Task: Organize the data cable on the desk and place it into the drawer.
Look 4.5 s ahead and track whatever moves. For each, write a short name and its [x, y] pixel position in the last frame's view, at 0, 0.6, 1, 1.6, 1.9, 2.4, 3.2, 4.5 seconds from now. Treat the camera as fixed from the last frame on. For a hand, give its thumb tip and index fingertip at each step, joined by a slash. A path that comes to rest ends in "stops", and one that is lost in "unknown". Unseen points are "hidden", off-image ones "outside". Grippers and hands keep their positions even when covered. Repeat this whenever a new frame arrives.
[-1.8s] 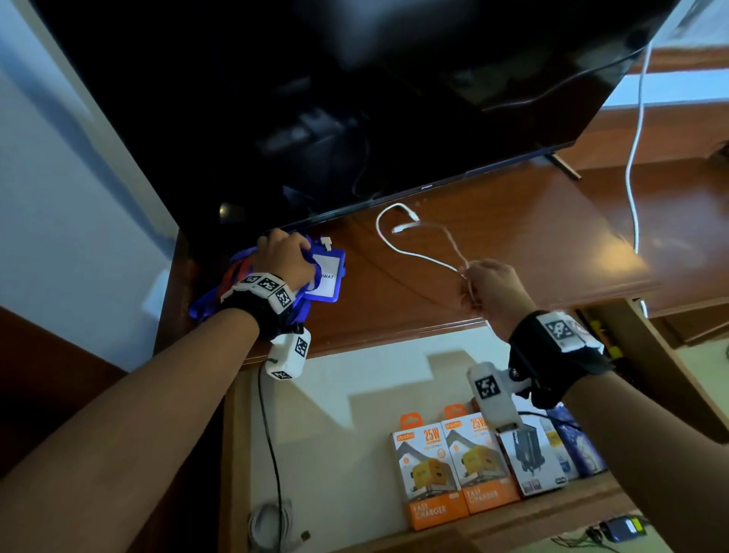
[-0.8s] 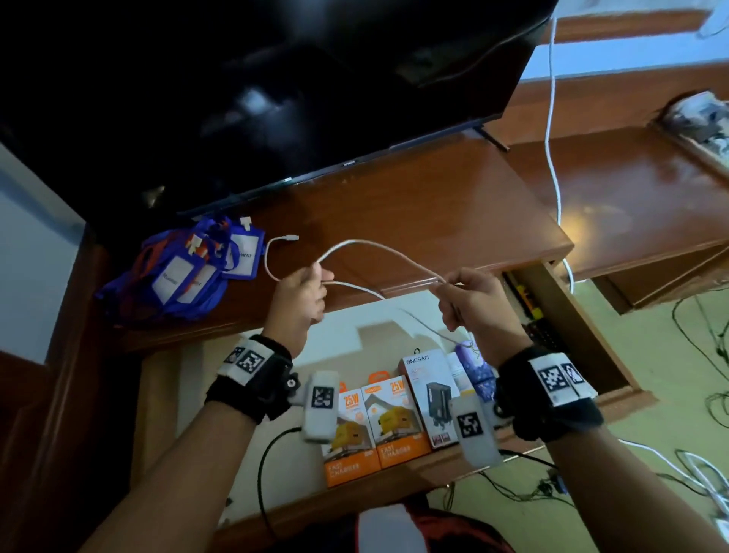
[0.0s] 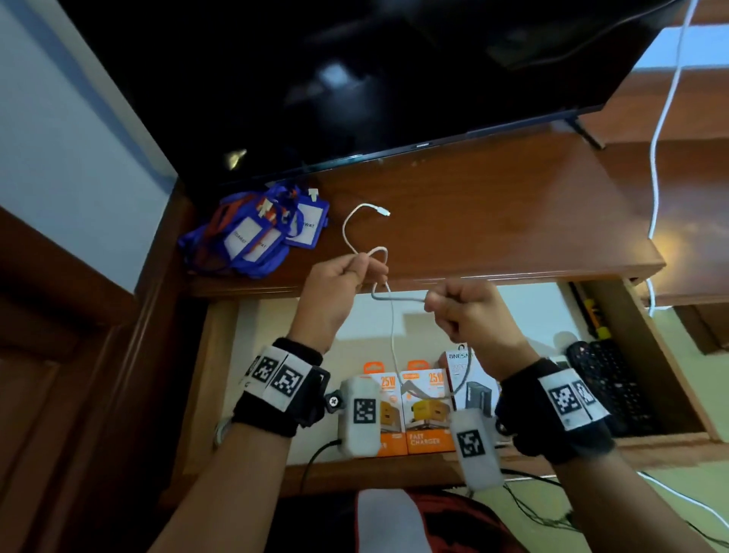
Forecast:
white data cable: [379, 285] [392, 292] [352, 276] [342, 285] [364, 277] [370, 301] [289, 275] [374, 298]
left hand: [362, 255]/[386, 272] [383, 264]/[394, 293] [304, 245]/[303, 269] [313, 243]/[343, 256] [351, 260]/[371, 284] [371, 257]/[374, 290] [252, 251]/[269, 260] [355, 268]/[361, 290]
right hand: [428, 298]/[432, 313] [421, 259]/[424, 281] [421, 292]/[425, 302] [366, 328]/[367, 341] [382, 281]/[386, 301] [388, 266]/[387, 302] [380, 300]/[391, 315] [415, 284]/[426, 296]

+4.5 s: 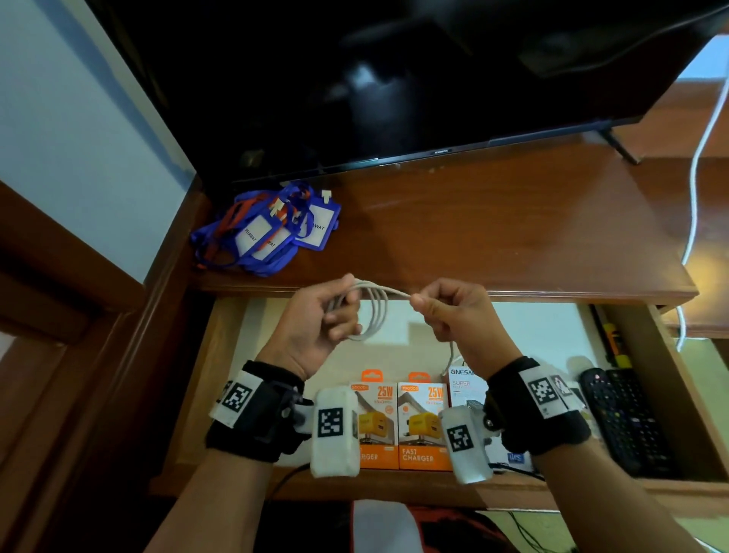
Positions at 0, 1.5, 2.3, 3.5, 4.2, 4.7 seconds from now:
white data cable: [368, 308] [370, 324] [363, 343] [366, 330] [353, 326] [334, 331]
left hand: [350, 276]/[353, 299] [362, 283]/[368, 306] [353, 324]/[362, 333] [348, 311]/[362, 314] [337, 306]/[346, 315] [315, 310]/[322, 321]
right hand: [412, 296]/[422, 310] [372, 310]/[381, 332] [392, 324]/[394, 323] [368, 322]/[373, 328] [383, 329]/[388, 343] [368, 328]/[372, 341]

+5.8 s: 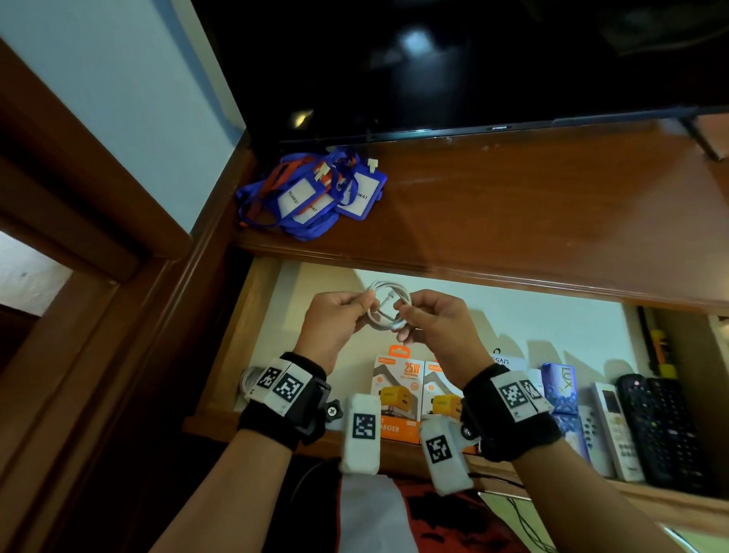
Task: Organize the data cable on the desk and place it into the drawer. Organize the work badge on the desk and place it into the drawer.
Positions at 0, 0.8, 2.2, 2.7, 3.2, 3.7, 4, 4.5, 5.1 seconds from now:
white data cable: [388, 304] [384, 308] [278, 338] [266, 340] [264, 340] hidden hidden hidden hidden
blue work badge with lanyard: [296, 196] [296, 196] [296, 196] [296, 196] [296, 196] [296, 196] [295, 195] [371, 115] [474, 130]
left hand: [370, 291]/[380, 300] [380, 277]/[390, 308] [272, 255]/[271, 227] [272, 267]/[273, 226] [281, 269]/[273, 225] [283, 266]/[273, 225] [286, 261]/[277, 224] [287, 249]/[278, 224] [422, 188]/[422, 187]
right hand: [401, 309]/[396, 312] [396, 312]/[390, 329] [305, 339]/[302, 344] [286, 343]/[283, 339] [308, 227]/[312, 232] [297, 210]/[287, 187] [296, 196]/[292, 185] [369, 126]/[364, 130] [476, 137]/[453, 126]

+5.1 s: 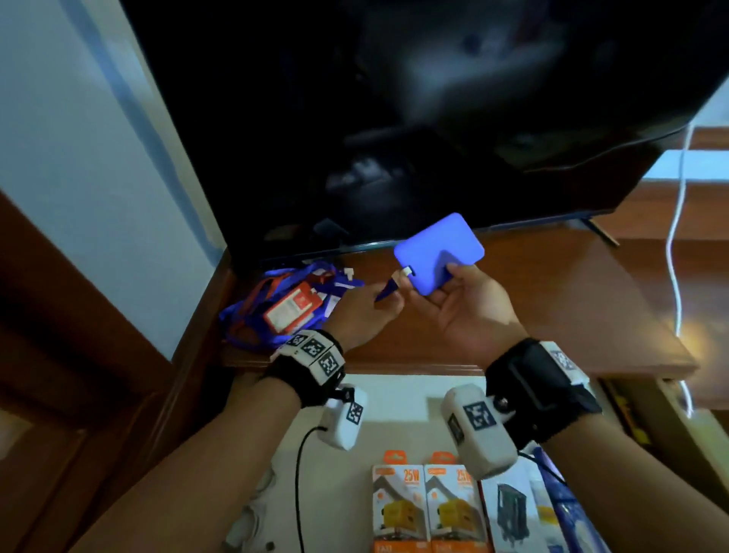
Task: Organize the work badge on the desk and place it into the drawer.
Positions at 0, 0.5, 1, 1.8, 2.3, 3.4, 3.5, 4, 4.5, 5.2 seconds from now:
blue work badge with lanyard: [439, 253] [590, 294] [544, 373] [462, 428] [435, 403] [474, 460] [476, 431] [459, 390] [481, 371] [459, 480]
left hand: [401, 300]/[401, 298] [332, 304]/[335, 309] [435, 359]/[439, 387] [457, 416]/[458, 421] [425, 390]/[429, 396] [438, 429]/[437, 423] [434, 411]/[437, 405] [428, 378]/[424, 376] [440, 370]/[437, 366] [413, 435]/[422, 429]
right hand: [444, 263]/[423, 254] [590, 302]/[571, 295] [546, 390]/[539, 376] [492, 397]/[480, 372] [481, 391]/[477, 406] [472, 412]/[487, 433] [487, 420]/[485, 431] [464, 405]/[466, 417] [469, 400]/[475, 410] [437, 406]/[444, 421]

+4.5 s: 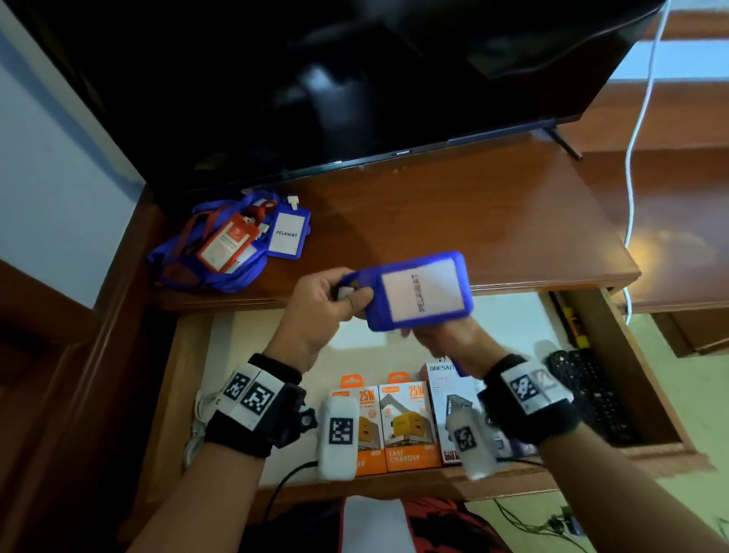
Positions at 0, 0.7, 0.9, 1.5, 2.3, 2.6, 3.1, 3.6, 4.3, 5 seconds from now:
blue work badge with lanyard: [417, 291] [387, 404] [370, 375] [262, 360] [280, 437] [289, 439] [303, 430] stops
blue work badge with lanyard: [287, 233] [287, 233] [287, 233] [287, 233] [287, 233] [287, 231] [306, 236] [398, 279] [365, 395] [307, 360]
left hand: [376, 294]/[372, 290] [351, 360]/[359, 353] [329, 341]/[332, 334] [247, 364]/[247, 360] [297, 404]/[296, 408] [311, 412]/[305, 406] [278, 367]/[276, 359] [335, 324]/[336, 325] [397, 344]/[403, 335] [314, 313]/[322, 309]
right hand: [411, 322]/[415, 331] [373, 330]/[380, 344] [352, 328]/[356, 345] [295, 363]/[289, 374] [287, 248]/[301, 258] [278, 246]/[305, 244] [312, 241]/[314, 244] [413, 291]/[403, 290] [397, 287]/[383, 297] [425, 281]/[414, 288]

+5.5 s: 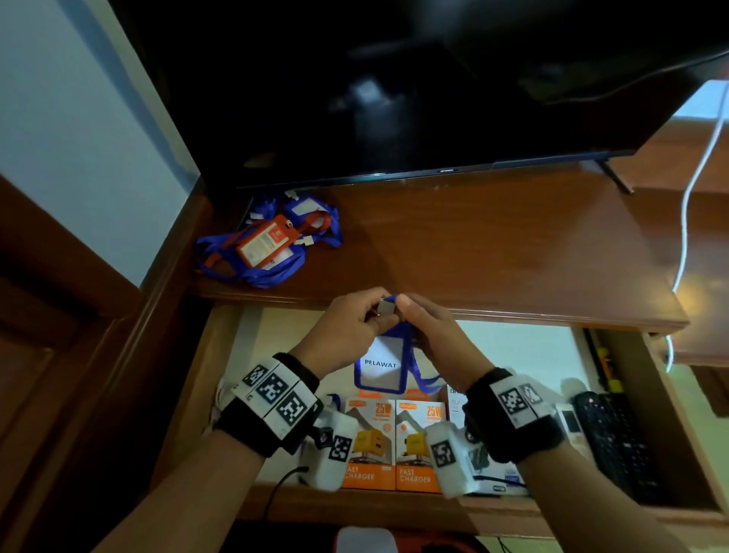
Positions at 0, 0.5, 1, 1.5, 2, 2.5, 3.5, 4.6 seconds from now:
blue work badge with lanyard: [382, 360] [393, 362] [405, 384] [367, 300] [405, 378] [359, 355] [299, 370] [278, 445]
left hand: [397, 316]/[404, 317] [383, 315]/[381, 307] [370, 363]/[372, 363] [342, 298]/[336, 308] [362, 354]/[370, 350] [331, 342]/[332, 344] [259, 364]/[254, 364] [289, 417]/[285, 418]
right hand: [393, 297]/[379, 305] [389, 337]/[401, 351] [409, 343]/[428, 363] [353, 363]/[378, 379] [386, 340]/[395, 348] [358, 376]/[364, 397] [293, 366]/[286, 373] [277, 238]/[286, 241]

